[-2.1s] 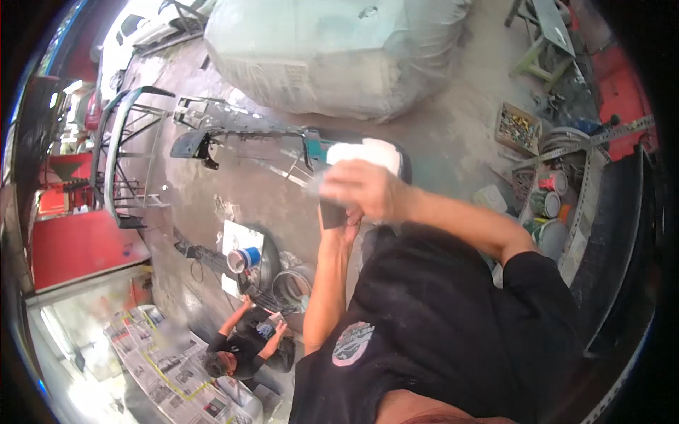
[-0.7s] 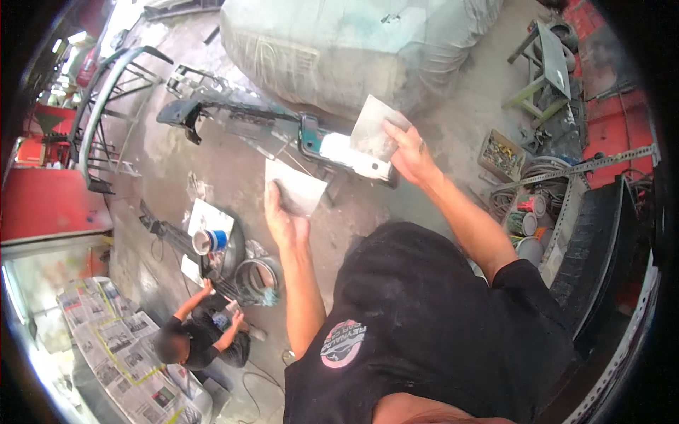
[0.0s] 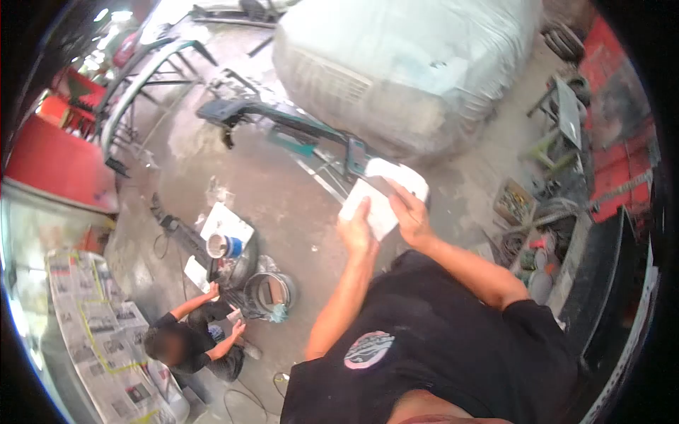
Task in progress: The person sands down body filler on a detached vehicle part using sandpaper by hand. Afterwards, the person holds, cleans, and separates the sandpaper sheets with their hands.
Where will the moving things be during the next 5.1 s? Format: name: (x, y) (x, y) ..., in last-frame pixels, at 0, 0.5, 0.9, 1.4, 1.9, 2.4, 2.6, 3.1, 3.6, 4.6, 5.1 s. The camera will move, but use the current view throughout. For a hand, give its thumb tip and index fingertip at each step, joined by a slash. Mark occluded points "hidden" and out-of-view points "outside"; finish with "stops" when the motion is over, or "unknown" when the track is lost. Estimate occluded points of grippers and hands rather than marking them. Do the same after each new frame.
thin gray rectangular sheet: (368, 209) (357, 197) (362, 194) (380, 210) (362, 218) (366, 235) (364, 233) (339, 217) (329, 224) (305, 220) (327, 222)
thin gray rectangular sheet: (382, 187) (382, 182) (388, 177) (399, 182) (364, 169) (382, 189) (381, 196) (372, 185) (366, 214) (380, 180) (379, 185)
left hand: (366, 197)/(362, 190) (353, 183)/(349, 181) (362, 181)/(355, 177) (366, 196)/(367, 190) (349, 205)/(349, 194) (355, 220)/(357, 210) (350, 217)/(354, 208) (322, 206)/(316, 194) (315, 213)/(312, 210) (288, 210)/(282, 193) (309, 211)/(305, 197)
right hand: (390, 195)/(384, 178) (387, 193)/(380, 176) (391, 195)/(383, 176) (418, 177)/(410, 160) (414, 184)/(407, 151) (391, 198)/(380, 185) (390, 200)/(374, 185) (381, 192)/(369, 164) (367, 221)/(353, 201) (383, 187)/(381, 155) (391, 194)/(383, 188)

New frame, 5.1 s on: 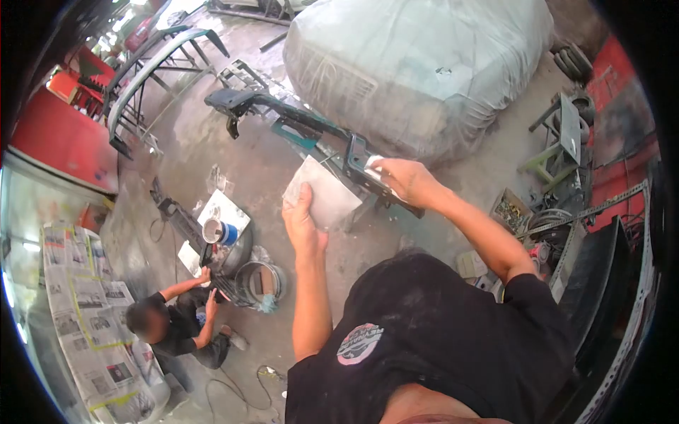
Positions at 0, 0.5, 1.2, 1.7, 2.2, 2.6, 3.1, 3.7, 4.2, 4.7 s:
thin gray rectangular sheet: (323, 194) (328, 194) (309, 188) (303, 191) (284, 188) (296, 198) (310, 209) (302, 211) (304, 207) (295, 203)
thin gray rectangular sheet: (375, 166) (352, 184) (319, 209) (320, 193) (306, 204) (311, 203) (333, 168) (331, 204) (325, 215) (320, 203)
left hand: (306, 181)/(304, 170) (304, 182)/(320, 178) (287, 191)/(298, 182) (285, 200)/(305, 182) (264, 201)/(279, 181) (278, 210)/(296, 189) (282, 213)/(293, 195) (275, 213)/(287, 196) (279, 212)/(287, 195) (273, 210)/(281, 195)
right hand: (386, 175)/(378, 170) (364, 203)/(345, 197) (337, 221)/(322, 208) (335, 201)/(320, 183) (326, 216)/(311, 201) (323, 211)/(309, 195) (346, 180)/(336, 169) (351, 212)/(330, 203) (341, 224)/(321, 215) (343, 208)/(326, 196)

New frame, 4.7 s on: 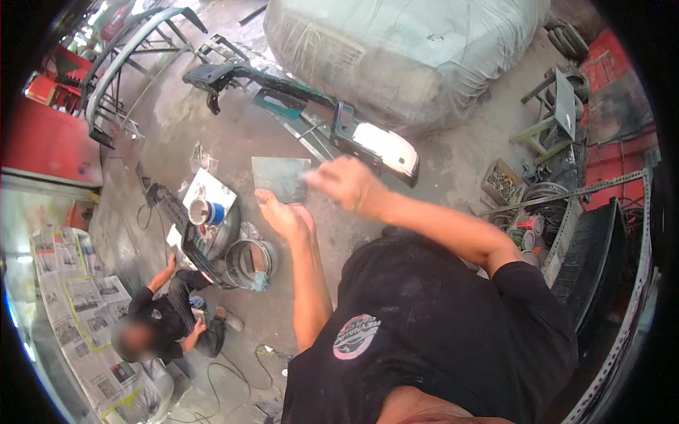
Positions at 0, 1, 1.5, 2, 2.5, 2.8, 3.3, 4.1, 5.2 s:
thin gray rectangular sheet: (280, 179) (296, 177) (315, 206) (320, 196) (324, 182) (365, 188) (329, 176) (320, 167) (367, 234)
thin gray rectangular sheet: (308, 178) (325, 156) (309, 210) (313, 165) (369, 120) (358, 136) (351, 134) (320, 149) (400, 192)
left hand: (256, 188)/(264, 172) (281, 179)/(286, 165) (306, 179)/(317, 172) (314, 174)/(325, 176) (297, 173)/(305, 157) (335, 170)/(342, 164) (310, 166)/(308, 162) (303, 157)/(308, 159) (377, 180)/(378, 180)
right hand: (334, 182)/(314, 169) (341, 174)/(324, 157) (333, 227)/(307, 220) (332, 181)/(309, 170) (374, 121)/(360, 107) (363, 160)/(351, 121) (374, 133)/(360, 138) (422, 167)/(364, 109) (473, 204)/(353, 119)

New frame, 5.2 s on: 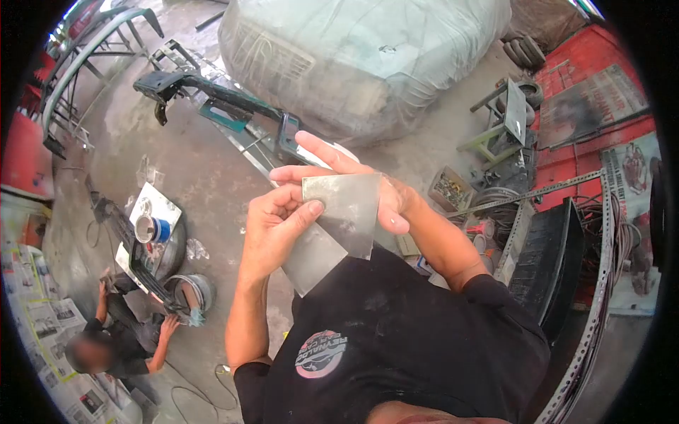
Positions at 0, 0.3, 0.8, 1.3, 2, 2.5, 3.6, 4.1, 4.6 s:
thin gray rectangular sheet: (310, 258) (310, 260) (281, 243) (287, 244) (274, 236) (274, 234) (286, 241) (285, 243) (290, 245)
thin gray rectangular sheet: (343, 212) (342, 217) (289, 181) (301, 187) (279, 179) (280, 179) (295, 187) stops
left hand: (319, 200)/(320, 199) (315, 204)/(317, 204) (261, 186)/(260, 184) (277, 186)/(275, 184) (258, 184)/(252, 196) (259, 185)/(255, 193) (278, 192)/(278, 193) (275, 192)/(275, 193) (279, 194)/(279, 198)
right hand: (422, 225)/(294, 135) (422, 223)/(300, 132) (380, 243)/(301, 165) (344, 248)/(299, 175) (316, 225)/(293, 168) (302, 204)/(300, 183) (309, 203)/(303, 187) (325, 219)/(299, 172) (326, 217)/(301, 176)

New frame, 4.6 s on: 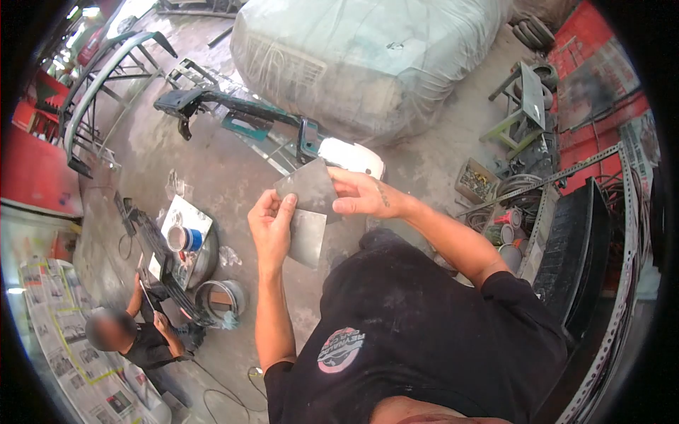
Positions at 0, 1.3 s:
thin gray rectangular sheet: (306, 237) (285, 215)
thin gray rectangular sheet: (308, 188) (282, 193)
left hand: (292, 191)/(293, 195) (269, 192)/(272, 197)
right hand: (333, 207)/(312, 173) (332, 154)/(315, 137)

